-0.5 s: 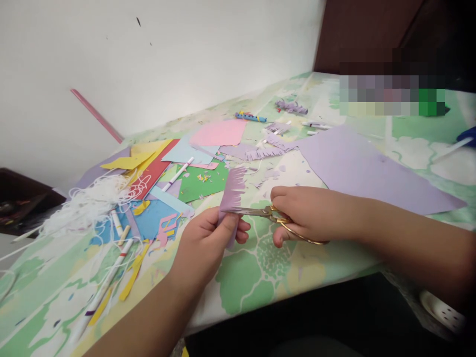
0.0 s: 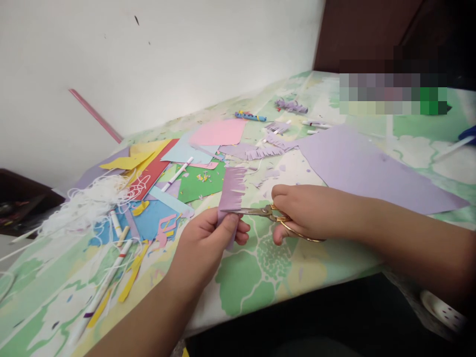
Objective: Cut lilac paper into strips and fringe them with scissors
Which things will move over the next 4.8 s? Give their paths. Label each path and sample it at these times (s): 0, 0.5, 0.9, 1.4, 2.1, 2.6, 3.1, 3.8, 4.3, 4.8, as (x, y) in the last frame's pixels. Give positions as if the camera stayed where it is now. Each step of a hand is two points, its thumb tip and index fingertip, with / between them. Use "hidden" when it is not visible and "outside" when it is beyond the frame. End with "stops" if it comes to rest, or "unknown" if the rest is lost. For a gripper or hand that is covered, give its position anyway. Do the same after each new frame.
fringed lilac paper strip: (231, 196) (226, 207) (234, 199) (235, 201) (234, 196) (230, 196) (235, 201) (235, 197) stops
right hand: (268, 239)/(286, 222) (274, 252)/(286, 222) (272, 253)/(281, 224) (270, 250)/(284, 226) (272, 244)/(288, 224) (271, 250)/(281, 223) (268, 248)/(283, 227) (269, 244)/(285, 225) (270, 253)/(281, 227) (267, 247)/(282, 228)

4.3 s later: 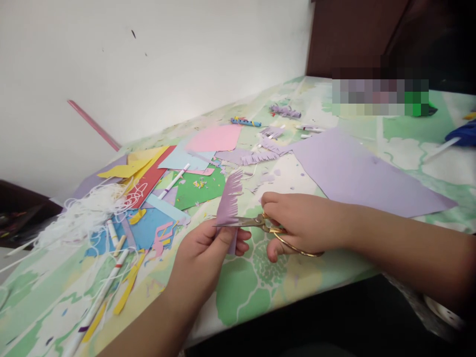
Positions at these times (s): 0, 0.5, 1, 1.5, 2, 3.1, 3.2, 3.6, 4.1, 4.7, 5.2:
fringed lilac paper strip: (229, 204) (227, 201) (220, 198) (226, 199) (225, 196) (223, 195) (223, 195) (222, 202) (218, 196) (224, 197) (222, 200)
left hand: (236, 223)/(244, 232) (236, 223)/(243, 232) (231, 219)/(238, 229) (234, 221)/(241, 232) (231, 223)/(239, 228) (230, 223)/(240, 237) (230, 223)/(240, 237) (230, 226)/(238, 245) (231, 222)/(241, 234) stops
right hand: (263, 260)/(276, 232) (261, 254)/(276, 233) (264, 258)/(278, 231) (260, 255)/(276, 233) (259, 250)/(275, 231) (259, 257)/(275, 235) (259, 256)/(274, 234) (259, 255)/(276, 234) (260, 259)/(273, 231) (259, 251)/(276, 231) (263, 255)/(278, 231)

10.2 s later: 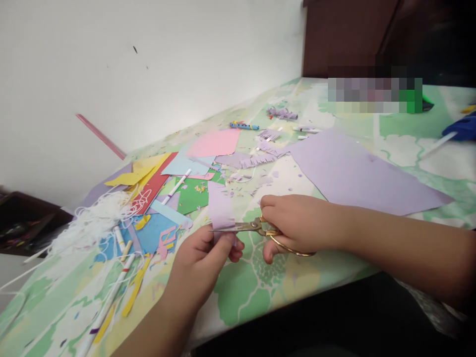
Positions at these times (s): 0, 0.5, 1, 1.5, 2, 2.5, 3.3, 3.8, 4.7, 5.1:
fringed lilac paper strip: (221, 206) (223, 204) (220, 202) (222, 203) (224, 207) (220, 209) (222, 212) (221, 214) (225, 213) (226, 219)
right hand: (259, 256)/(275, 233) (263, 263)/(273, 233) (261, 264)/(272, 230) (260, 262)/(273, 230) (259, 250)/(275, 231) (263, 266)/(272, 232) (259, 253)/(276, 234) (263, 263)/(273, 233) (260, 250)/(274, 230) (259, 254)/(272, 231)

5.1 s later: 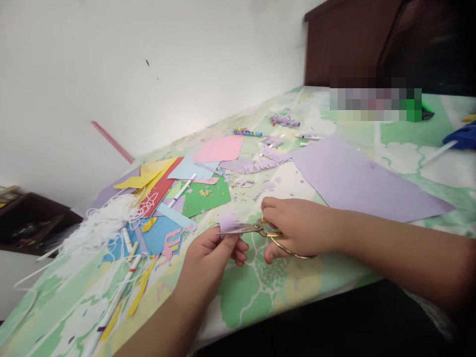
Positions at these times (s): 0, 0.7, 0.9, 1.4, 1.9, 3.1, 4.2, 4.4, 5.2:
left hand: (239, 232)/(242, 243) (237, 228)/(242, 234) (243, 231)/(247, 232) (240, 231)/(244, 237) (238, 233)/(243, 239) (237, 234)/(240, 243) (231, 233)/(240, 246) (233, 233)/(240, 245) (235, 231)/(238, 235)

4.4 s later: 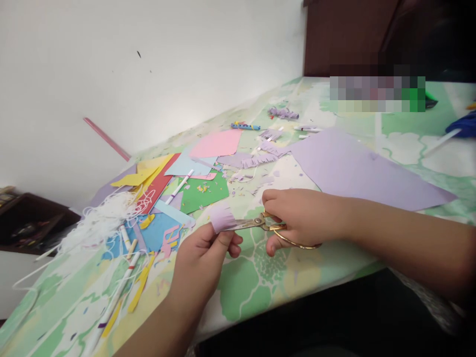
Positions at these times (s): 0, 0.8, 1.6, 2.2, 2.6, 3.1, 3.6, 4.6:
gold-handled scissors: (263, 221) (261, 219) (262, 219) (262, 220) (263, 220) (262, 220) (264, 220) (272, 180)
fringed lilac paper strip: (222, 216) (222, 214) (224, 217) (219, 213) (222, 215) (222, 215) (224, 216) (235, 242)
left hand: (231, 229)/(239, 240) (233, 227)/(236, 230) (234, 228)/(236, 237) (231, 226)/(234, 230) (233, 228)/(239, 236) (236, 228)/(240, 239) (236, 229)/(238, 238) (232, 261)/(248, 267)
right hand: (265, 254)/(279, 230) (262, 245)/(279, 226) (263, 243)/(281, 225) (266, 248)/(279, 227) (264, 248)/(279, 229) (265, 246)/(278, 227) (266, 246)/(281, 226) (251, 203)/(267, 196)

